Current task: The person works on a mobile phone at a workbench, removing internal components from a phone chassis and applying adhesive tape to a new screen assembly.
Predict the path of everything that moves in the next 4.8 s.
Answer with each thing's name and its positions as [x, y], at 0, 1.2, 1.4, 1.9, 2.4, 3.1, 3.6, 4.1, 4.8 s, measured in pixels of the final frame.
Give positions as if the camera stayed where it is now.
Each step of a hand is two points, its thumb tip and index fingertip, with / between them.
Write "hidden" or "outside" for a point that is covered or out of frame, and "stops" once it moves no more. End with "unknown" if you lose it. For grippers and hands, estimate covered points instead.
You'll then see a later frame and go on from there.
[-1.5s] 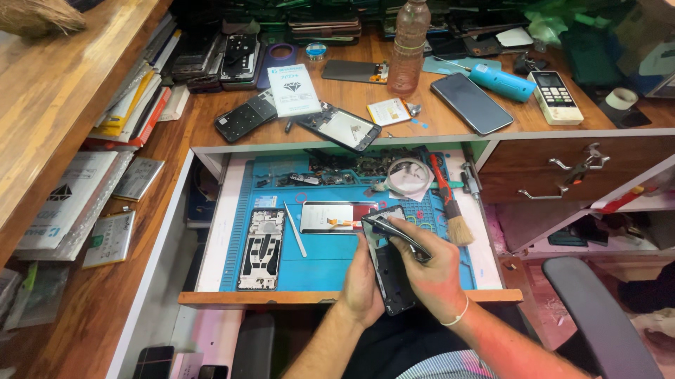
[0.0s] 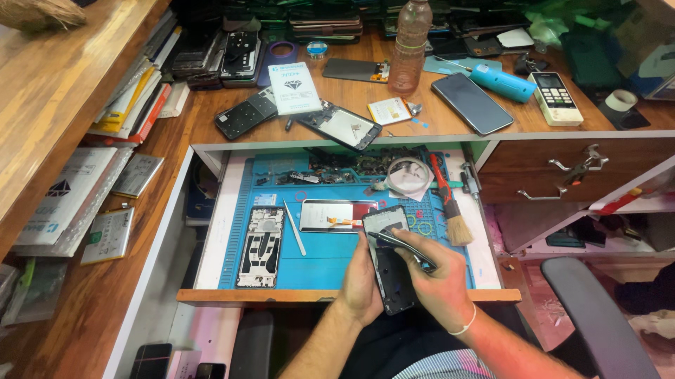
black and red glue tube: [408, 251] [415, 277] [415, 279] [419, 282] [418, 284] [419, 288] [419, 287] [422, 295] [424, 309]
right hand: [399, 252]/[396, 229] [405, 277]/[400, 255] [405, 280]/[402, 260] [408, 284]/[406, 261] [406, 286]/[403, 263] [408, 289]/[403, 266] [408, 287]/[405, 265] [411, 297]/[405, 273] [417, 312]/[407, 287]

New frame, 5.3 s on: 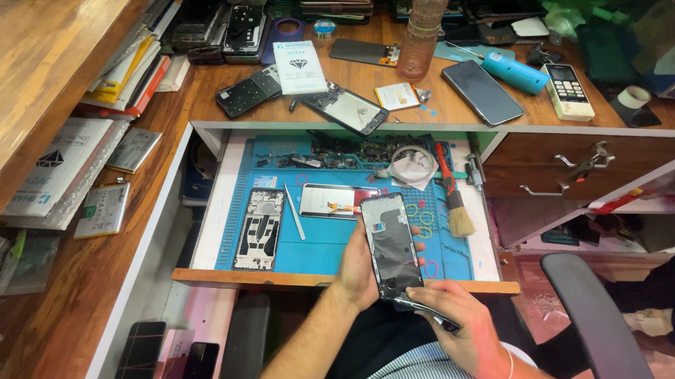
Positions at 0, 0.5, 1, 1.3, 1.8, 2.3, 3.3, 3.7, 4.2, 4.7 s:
black and grey phone chassis: [391, 246] [395, 252] [406, 270] [404, 271] [404, 272] [405, 272] [403, 274] [403, 279] [415, 321] [372, 254]
black and red glue tube: [429, 312] [442, 293] [414, 291] [403, 295] [402, 295] [404, 296] [430, 279] [477, 206] [453, 215] [429, 228]
left hand: [359, 214]/[407, 218] [359, 216]/[411, 222] [402, 237]/[429, 253] [401, 237]/[423, 252] [400, 237]/[422, 253] [401, 237]/[423, 253] [403, 238]/[429, 257] [401, 240]/[431, 277] [419, 286]/[453, 288] [353, 220]/[397, 231]
right hand: [419, 316]/[411, 289] [438, 310]/[424, 288] [403, 299]/[388, 274] [396, 304]/[379, 279] [396, 303]/[379, 281] [397, 303]/[381, 280] [423, 293]/[408, 276] [485, 205]/[485, 193] [440, 229]/[448, 206] [418, 234]/[428, 217]

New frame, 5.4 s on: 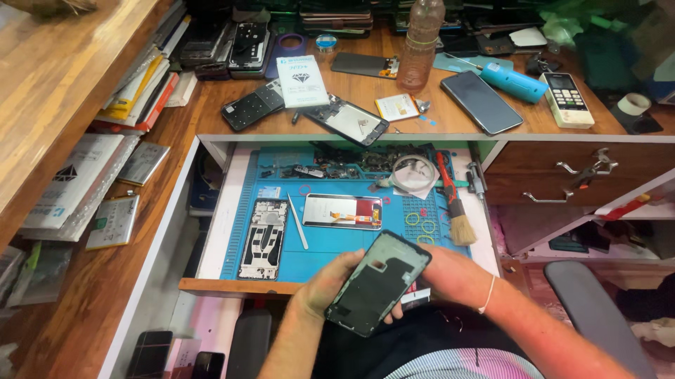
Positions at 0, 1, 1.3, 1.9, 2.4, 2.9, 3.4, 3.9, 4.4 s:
black and grey phone chassis: [379, 283] [388, 299] [387, 298] [387, 298] [387, 297] [365, 254] [321, 233] [341, 241] [355, 246]
black and red glue tube: [416, 292] [430, 249] [430, 248] [430, 248] [419, 231] [410, 215] [440, 99] stops
left hand: [359, 247]/[403, 280] [374, 265]/[417, 283] [373, 264]/[414, 291] [373, 265]/[413, 293] [374, 265]/[411, 296] [346, 225]/[394, 236] [290, 217]/[328, 201] [310, 224]/[349, 209] [325, 227]/[367, 210]
right hand: [413, 285]/[399, 271] [429, 240]/[424, 228] [429, 238]/[424, 227] [430, 237]/[424, 227] [427, 250]/[422, 241] [416, 240]/[411, 224] [460, 139]/[464, 121] [408, 196]/[404, 189] [405, 193]/[407, 186]

